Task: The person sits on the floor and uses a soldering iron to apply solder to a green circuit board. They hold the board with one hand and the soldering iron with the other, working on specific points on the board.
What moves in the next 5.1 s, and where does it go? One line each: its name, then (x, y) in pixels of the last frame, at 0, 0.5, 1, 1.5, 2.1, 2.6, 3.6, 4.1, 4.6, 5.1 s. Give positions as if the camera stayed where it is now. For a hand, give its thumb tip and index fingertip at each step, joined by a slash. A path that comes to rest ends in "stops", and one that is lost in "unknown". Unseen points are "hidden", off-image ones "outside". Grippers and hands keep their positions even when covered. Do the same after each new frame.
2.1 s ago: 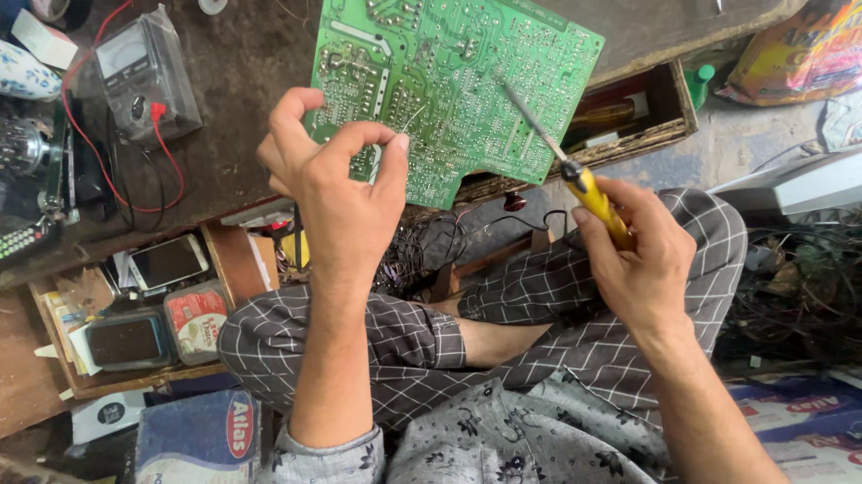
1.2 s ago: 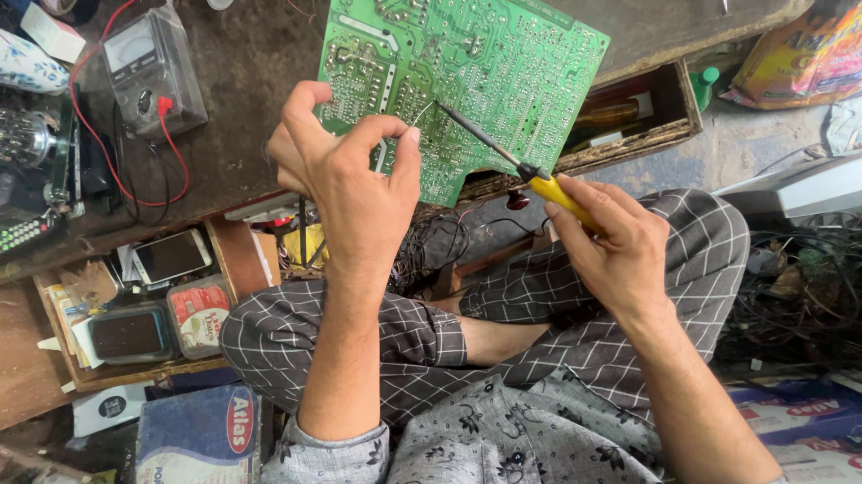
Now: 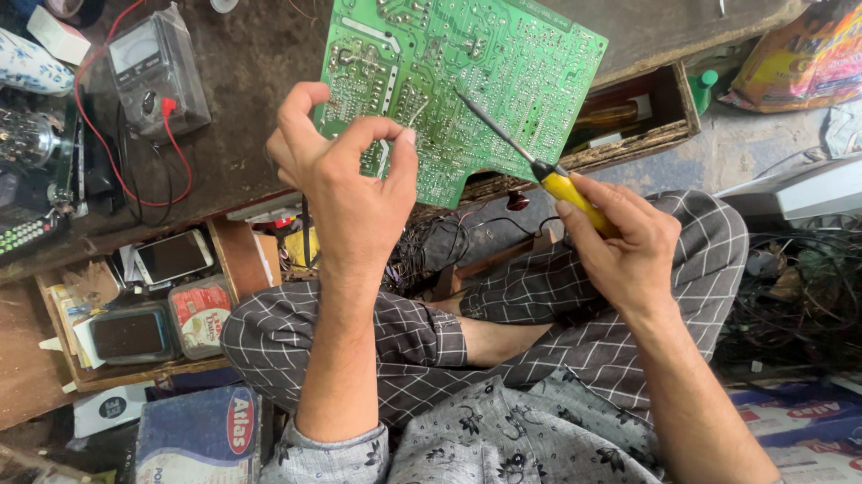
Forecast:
yellow-handled soldering iron: (540, 169) (525, 175) (523, 174) (525, 176) (532, 179) (522, 182) (520, 181) (522, 180) (536, 175) (521, 185)
right hand: (565, 202)/(577, 174) (553, 206)/(561, 179) (551, 207)/(558, 179) (553, 207)/(562, 180) (560, 212)/(569, 186) (550, 214)/(557, 186) (547, 213)/(553, 183) (549, 211)/(556, 183) (561, 210)/(572, 182) (549, 218)/(555, 189)

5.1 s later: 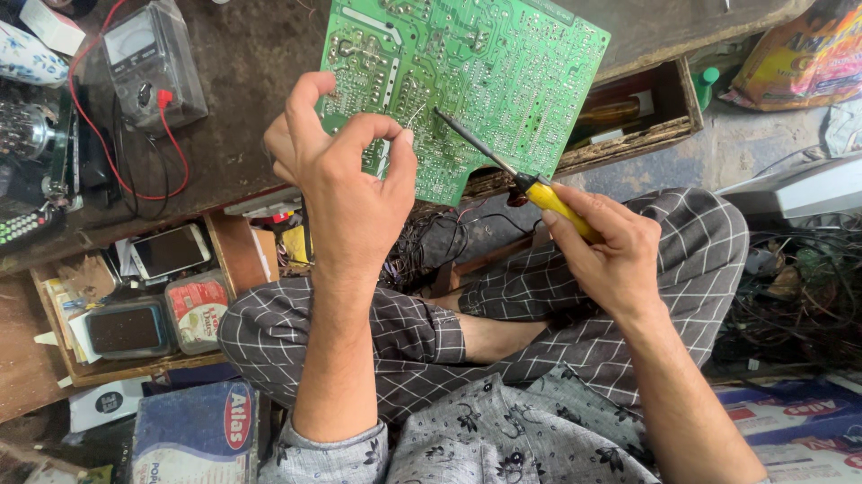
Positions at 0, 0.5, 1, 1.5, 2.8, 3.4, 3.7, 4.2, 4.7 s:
green circuit board: (461, 82) (461, 83) (458, 83) (471, 83) (499, 85) stops
yellow-handled soldering iron: (523, 181) (521, 182) (593, 128) (587, 120) (549, 180) (551, 182) (547, 182) (546, 183) (561, 179)
piece of solder wire: (415, 116) (416, 117) (409, 106) (417, 92) (467, 100) (463, 103) (462, 101) stops
left hand: (410, 141)/(397, 142) (410, 141)/(399, 145) (406, 133)/(394, 131) (408, 117)/(392, 112) (457, 124)/(446, 126) (454, 127)/(445, 130) (452, 124)/(442, 128) (451, 126)/(445, 130) (446, 123)/(438, 121)
right hand: (551, 215)/(557, 185) (549, 215)/(556, 185) (588, 174)/(596, 155) (578, 168)/(592, 155) (567, 214)/(585, 191) (566, 216)/(583, 194) (566, 217)/(582, 194) (565, 217)/(581, 193) (576, 214)/(592, 194)

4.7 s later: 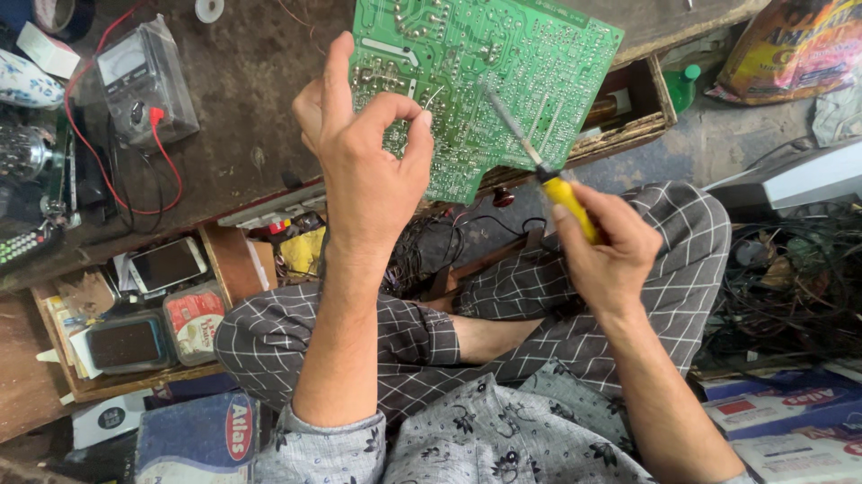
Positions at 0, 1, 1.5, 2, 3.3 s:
yellow-handled soldering iron: (544, 172) (531, 194) (524, 200) (527, 212) (521, 173)
piece of solder wire: (434, 97) (418, 94) (429, 128) (433, 138) (420, 86)
left hand: (424, 121)/(416, 119) (406, 117)/(398, 119) (414, 144)/(408, 149) (420, 152)/(411, 153) (411, 110)/(403, 109)
right hand: (560, 206)/(575, 186) (551, 227)/(565, 203) (546, 230)/(558, 207) (551, 239)/(562, 218) (545, 204)/(557, 180)

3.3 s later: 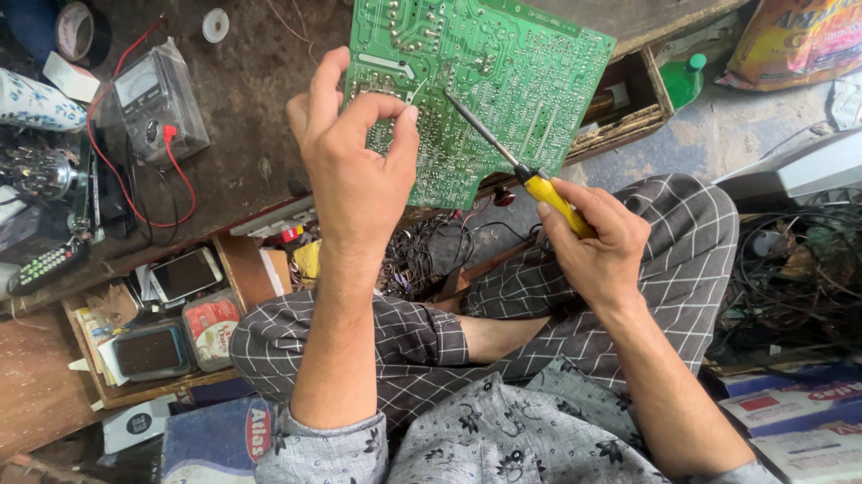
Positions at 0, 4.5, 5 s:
yellow-handled soldering iron: (523, 172) hidden (555, 188)
piece of solder wire: (418, 91) (414, 71) (431, 69)
left hand: (410, 115)/(402, 114) (412, 96)/(402, 93) (423, 96)/(412, 91)
right hand: (547, 203)/(558, 178) outside (567, 227)/(582, 204)

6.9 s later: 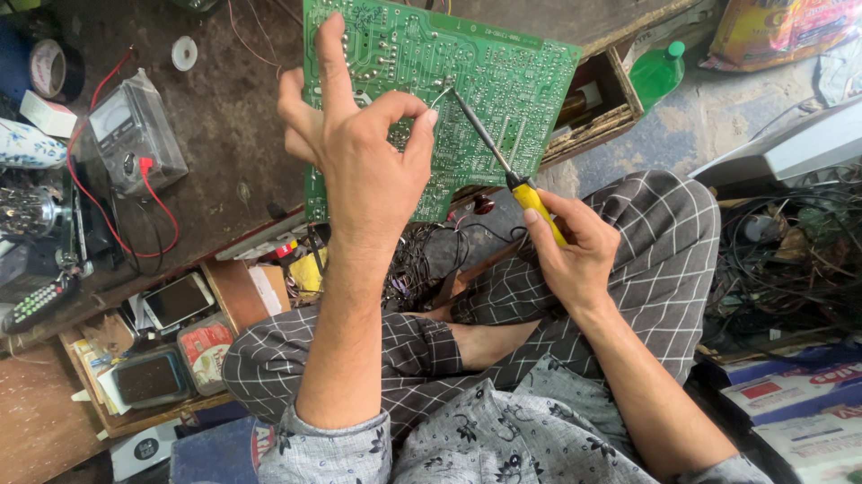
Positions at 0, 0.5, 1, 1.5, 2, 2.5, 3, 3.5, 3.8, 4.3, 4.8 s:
yellow-handled soldering iron: (513, 179) (508, 182) (509, 180) (520, 178) (509, 178) (502, 181) (545, 176) (523, 176) (520, 177) (518, 176) (542, 175)
right hand: (532, 211)/(541, 192) (528, 214)/(531, 196) (527, 213)/(532, 194) (541, 211)/(544, 194) (528, 212)/(534, 191) (521, 216)/(520, 200) (561, 214)/(566, 197) (543, 211)/(547, 192) (539, 210)/(542, 194) (539, 209)/(542, 193) (565, 211)/(580, 190)

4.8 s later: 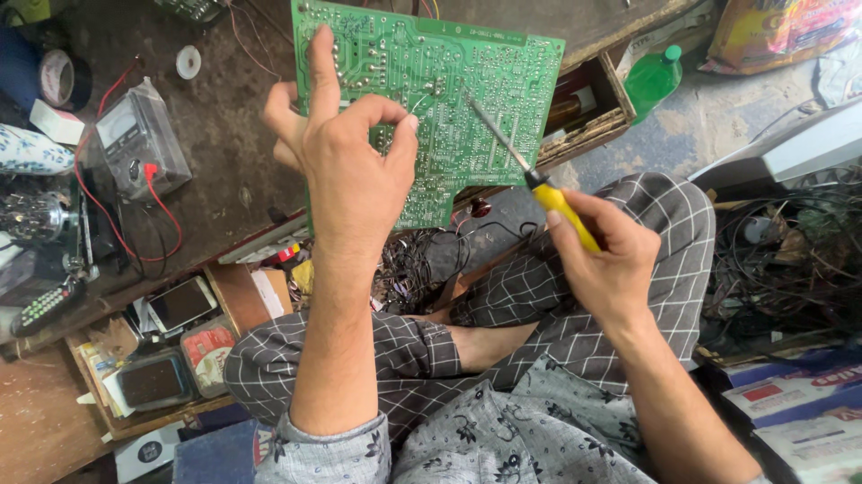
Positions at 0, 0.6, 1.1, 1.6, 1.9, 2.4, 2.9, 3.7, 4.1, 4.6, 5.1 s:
yellow-handled soldering iron: (533, 179) (519, 186) (511, 177) (531, 156) (587, 93) (557, 80) (552, 70) (551, 65) (550, 65) (551, 61) (550, 57)
right hand: (557, 214)/(571, 193) (543, 224)/(558, 200) (533, 215)/(545, 192) (563, 195)/(570, 165) (652, 123)/(654, 92) (620, 108)/(618, 74) (618, 93)/(613, 65) (615, 83)/(607, 58) (614, 82)/(609, 59) (612, 77)/(606, 49) (618, 76)/(615, 46)

